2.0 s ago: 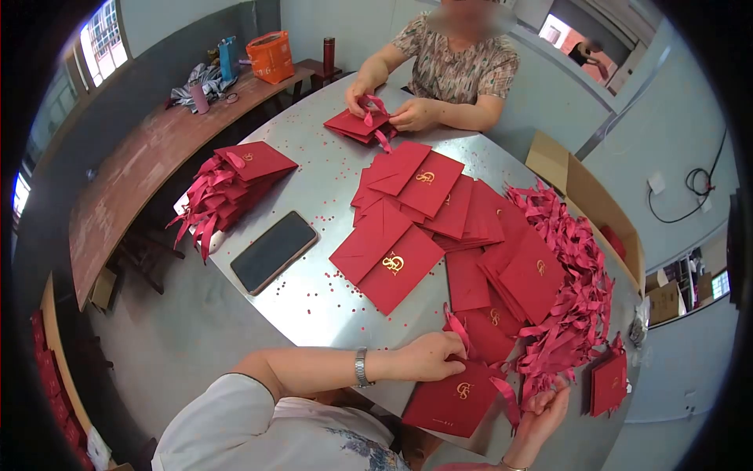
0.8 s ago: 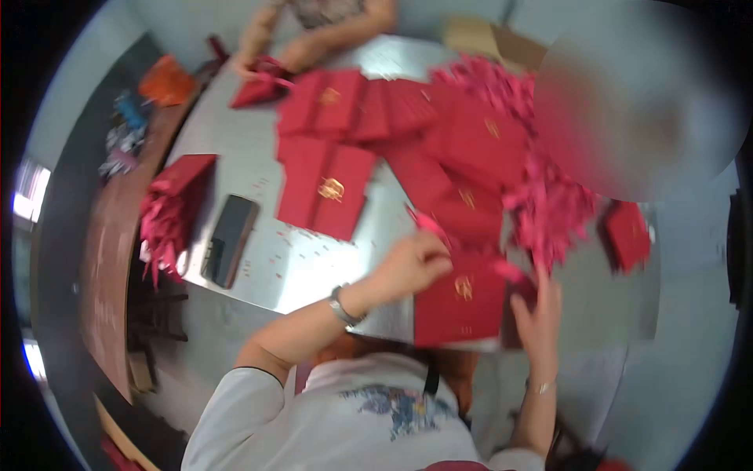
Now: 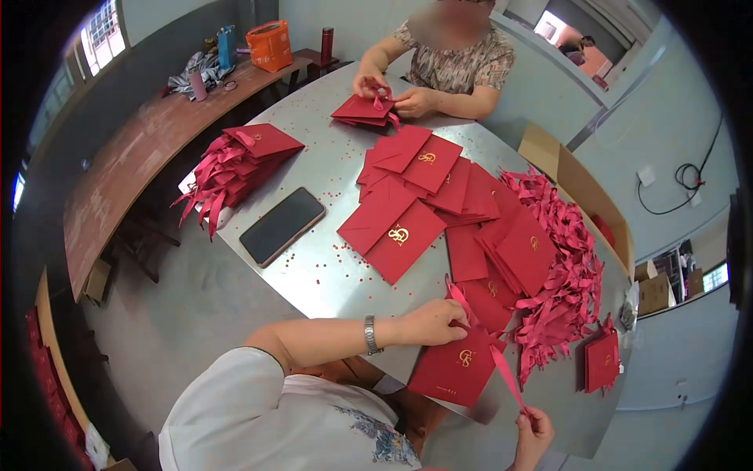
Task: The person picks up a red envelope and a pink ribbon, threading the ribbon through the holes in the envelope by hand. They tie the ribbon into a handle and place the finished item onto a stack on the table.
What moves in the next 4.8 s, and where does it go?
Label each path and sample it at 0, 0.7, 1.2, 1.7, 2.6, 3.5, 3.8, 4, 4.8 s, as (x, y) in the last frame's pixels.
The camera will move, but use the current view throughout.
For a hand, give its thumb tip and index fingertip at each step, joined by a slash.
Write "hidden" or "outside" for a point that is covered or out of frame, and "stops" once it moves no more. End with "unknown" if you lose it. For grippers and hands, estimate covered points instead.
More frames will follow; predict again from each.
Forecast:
red paper gift bag with gold logo: (456, 366) (456, 366) (457, 366) (455, 363) (452, 360) (455, 358) (455, 355) (452, 358) (473, 362)
pink satin ribbon: (506, 373) (514, 376) (517, 375) (488, 361) (495, 337) (487, 329) (494, 323) (487, 322) (488, 340)
left hand: (462, 336)/(461, 327) (462, 334)/(461, 326) (463, 334)/(461, 326) (456, 336)/(462, 326) (449, 334)/(456, 324) (449, 325)/(454, 322) (450, 325)/(459, 321) (455, 322)/(460, 322) (450, 333)/(453, 333)
right hand: (519, 419)/(526, 412) (535, 425)/(549, 415) (569, 410)/(559, 405) (488, 370)/(490, 359) (462, 341)/(466, 340) (451, 330)/(455, 331) (460, 327)/(464, 322) (460, 328)/(465, 319) (450, 375)/(464, 364)

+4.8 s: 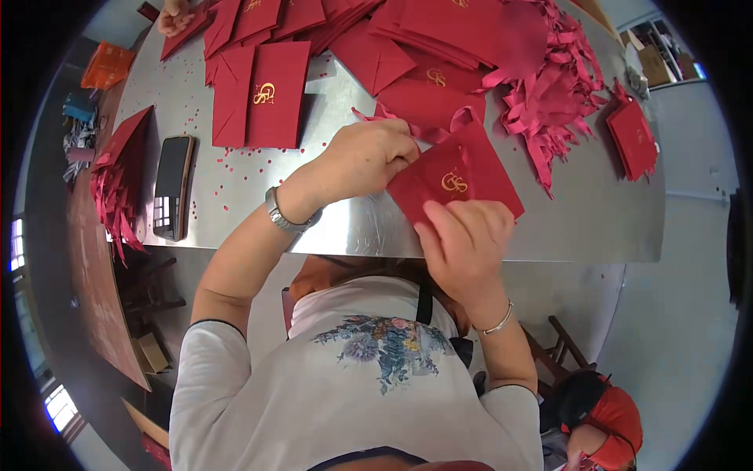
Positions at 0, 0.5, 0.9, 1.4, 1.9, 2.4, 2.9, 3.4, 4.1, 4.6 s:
red paper gift bag with gold logo: (455, 188) (451, 188) (450, 190) (449, 188) (464, 194) (629, 168) (636, 145) stops
pink satin ribbon: (462, 147) (438, 167) (439, 167) (431, 157) (463, 159) (652, 148) (652, 139) stops
red paper gift bag with folded base: (260, 95) (260, 95) (260, 95) (260, 95) (260, 95) (260, 95) (260, 95) (260, 95) (260, 95) (235, 102)
left hand: (402, 163)/(407, 161) (359, 106)/(361, 99) (411, 126)/(419, 118) (390, 90)/(393, 79) (406, 175)/(400, 168) (397, 180)/(400, 162) (394, 195)/(399, 185) (394, 203)/(395, 193) (285, 122)/(294, 96) (229, 86)/(237, 43)
right hand: (426, 224)/(434, 202) (432, 228)/(495, 181) (433, 228)/(482, 183) (436, 226)/(475, 185) (462, 225)/(520, 194) (639, 216)/(634, 204) (626, 186)/(638, 180) (618, 213)/(632, 211) (596, 217)/(611, 210) (594, 210)/(611, 195)

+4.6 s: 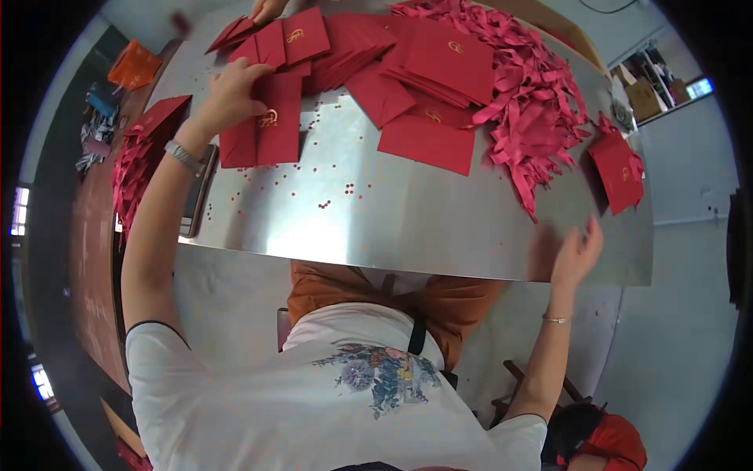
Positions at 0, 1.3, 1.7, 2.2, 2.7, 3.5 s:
red paper gift bag with folded base: (261, 120) (398, 192) (395, 224) stops
pink satin ribbon: hidden (515, 195) (496, 190) (491, 178) (483, 178) (486, 171)
left hand: (257, 106)/(269, 69) (415, 168)/(419, 141) (412, 189)/(416, 173) (411, 184)/(414, 172) (407, 180)/(408, 166) (406, 178)/(406, 162)
right hand: (576, 231)/(591, 215) (474, 209)/(477, 208) (429, 184)/(433, 184) (426, 184)/(432, 190) (424, 184)/(427, 181) (421, 174)/(426, 176)

